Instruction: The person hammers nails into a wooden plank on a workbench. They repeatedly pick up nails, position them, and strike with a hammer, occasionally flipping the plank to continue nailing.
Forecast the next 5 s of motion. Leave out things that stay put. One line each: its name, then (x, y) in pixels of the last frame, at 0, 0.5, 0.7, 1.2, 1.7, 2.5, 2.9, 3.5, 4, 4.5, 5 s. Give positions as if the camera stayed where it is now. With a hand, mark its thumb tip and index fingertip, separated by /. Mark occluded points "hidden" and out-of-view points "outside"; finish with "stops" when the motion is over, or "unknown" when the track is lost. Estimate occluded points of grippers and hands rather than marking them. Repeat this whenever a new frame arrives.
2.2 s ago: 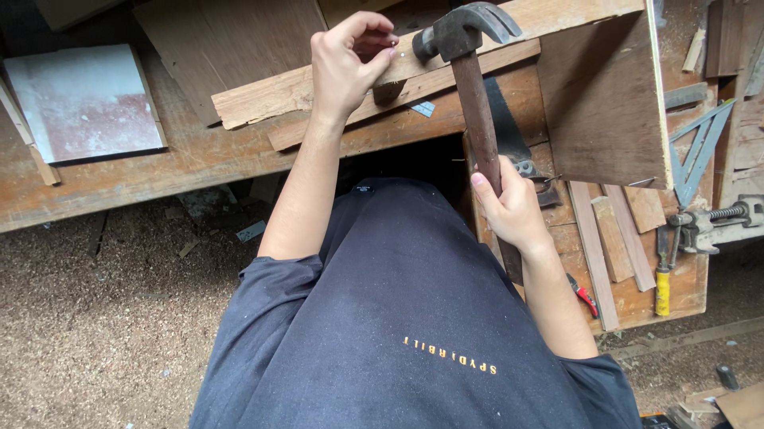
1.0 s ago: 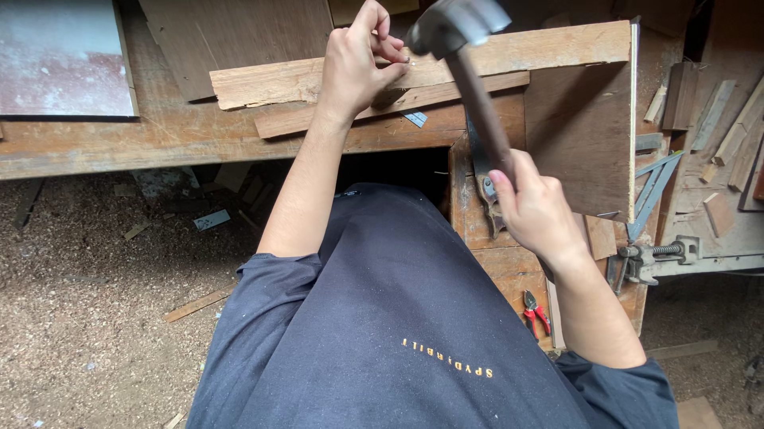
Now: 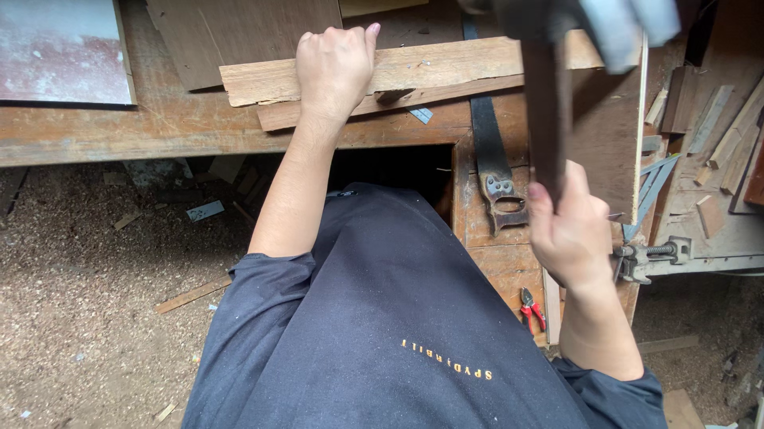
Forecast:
claw hammer with wooden handle: (546, 107) (491, 136) (500, 153) (489, 124) (462, 121) (531, 75) (541, 87) (547, 94) (503, 123) (560, 120) (492, 130)
left hand: (375, 23)/(354, 64) (375, 21)/(356, 57) (376, 24)/(356, 59) (377, 25)/(359, 61) (379, 17)/(359, 49) (374, 19)/(357, 55) (375, 21)/(359, 56) (371, 20)/(356, 53) stops
right hand: (529, 182)/(540, 166) (499, 191)/(505, 175) (499, 204)/(505, 187) (484, 173)/(490, 158) (456, 166)/(463, 151) (543, 121)/(557, 125) (549, 140)/(557, 143) (557, 147)/(568, 145) (522, 177)/(529, 184) (522, 175)/(525, 168) (491, 186)/(489, 189)

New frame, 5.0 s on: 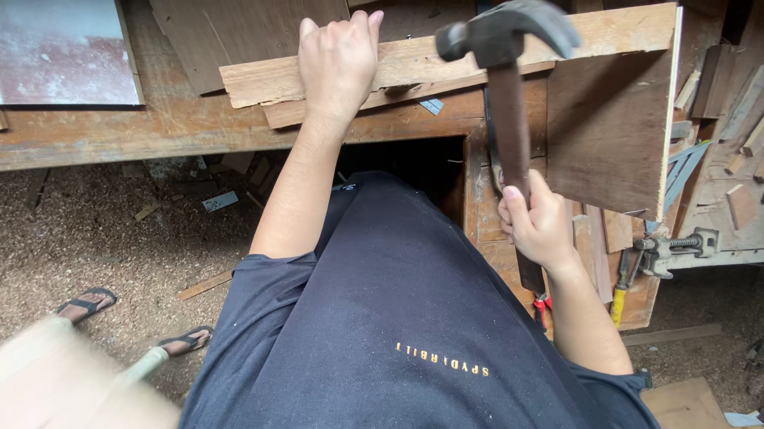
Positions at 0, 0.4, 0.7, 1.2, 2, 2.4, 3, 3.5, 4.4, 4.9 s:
claw hammer with wooden handle: (510, 129) (509, 132) (495, 127) (488, 126) (486, 116) (553, 162) (512, 179) (502, 174) (507, 166) (505, 178)
wooden plank frame with plywood end panel: (448, 64) (449, 62) (442, 65) (444, 64) (454, 59) (452, 55) (452, 53) (456, 51) (445, 58) (434, 35)
left hand: (377, 10)/(360, 45) (380, 11)/(362, 46) (378, 12)/(361, 43) (380, 13)/(363, 45) (380, 8)/(362, 40) (388, 14)/(367, 43) outside/(377, 17) (391, 2)/(370, 17) (366, 94)/(365, 39) (363, 77)/(358, 23)
right hand: (508, 188)/(505, 190) (510, 184)/(520, 173) (503, 183)/(506, 179) (499, 178)/(507, 168) (492, 170)/(493, 166) (514, 205)/(519, 200) (499, 208)/(507, 203) (499, 204)/(519, 195) (510, 159)/(519, 148) unknown

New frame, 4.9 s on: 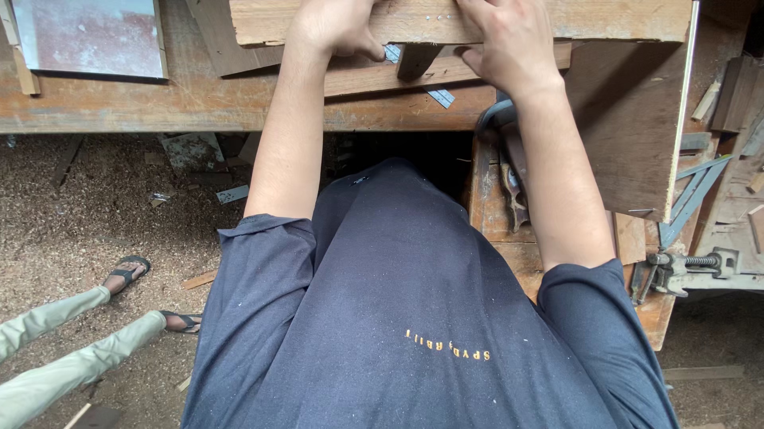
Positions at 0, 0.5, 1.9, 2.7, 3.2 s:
wooden plank frame with plywood end panel: (454, 20) (454, 26) (453, 23) (477, 24) (468, 21)
left hand: (380, 60)/(379, 6) (385, 62)/(391, 3) (417, 82)/(395, 75) (424, 21)/(426, 16) (419, 27)/(419, 21)

